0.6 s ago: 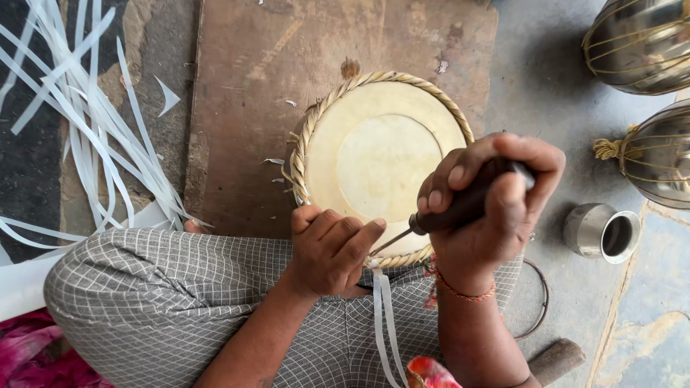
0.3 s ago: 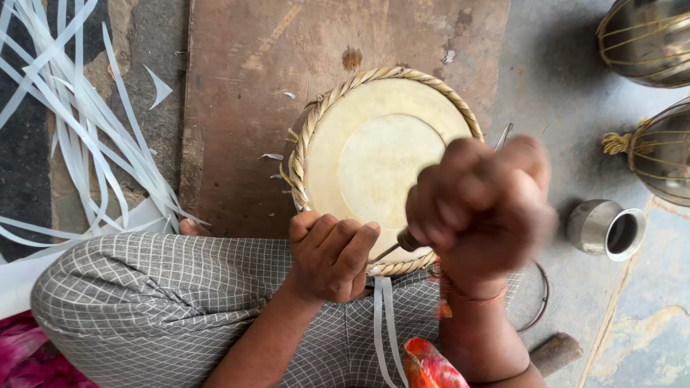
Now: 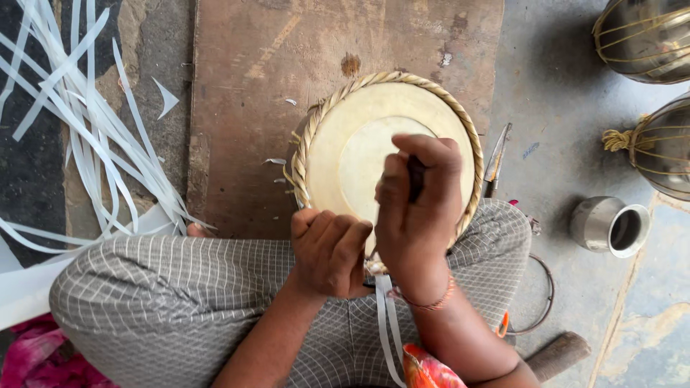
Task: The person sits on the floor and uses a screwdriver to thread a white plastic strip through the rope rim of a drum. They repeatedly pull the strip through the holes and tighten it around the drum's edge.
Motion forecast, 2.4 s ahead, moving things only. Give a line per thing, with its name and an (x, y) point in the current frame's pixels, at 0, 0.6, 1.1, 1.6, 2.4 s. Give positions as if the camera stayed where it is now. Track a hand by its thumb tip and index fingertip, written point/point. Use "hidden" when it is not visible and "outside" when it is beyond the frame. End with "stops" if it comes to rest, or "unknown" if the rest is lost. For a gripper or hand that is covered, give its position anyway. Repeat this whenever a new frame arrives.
screwdriver with dark wooden handle: (410, 189) (399, 239) stops
white plastic lacing strip: (383, 323) (374, 354) (371, 344) (344, 322) (358, 330)
left hand: (369, 243)/(365, 220) (359, 280)/(344, 274) (359, 280)/(348, 275) (343, 313)/(340, 318) (371, 344)/(373, 327)
right hand: (398, 157)/(400, 149) (452, 284)/(462, 259) (371, 336)/(372, 322) (333, 340)/(335, 319) (374, 352)/(378, 342)

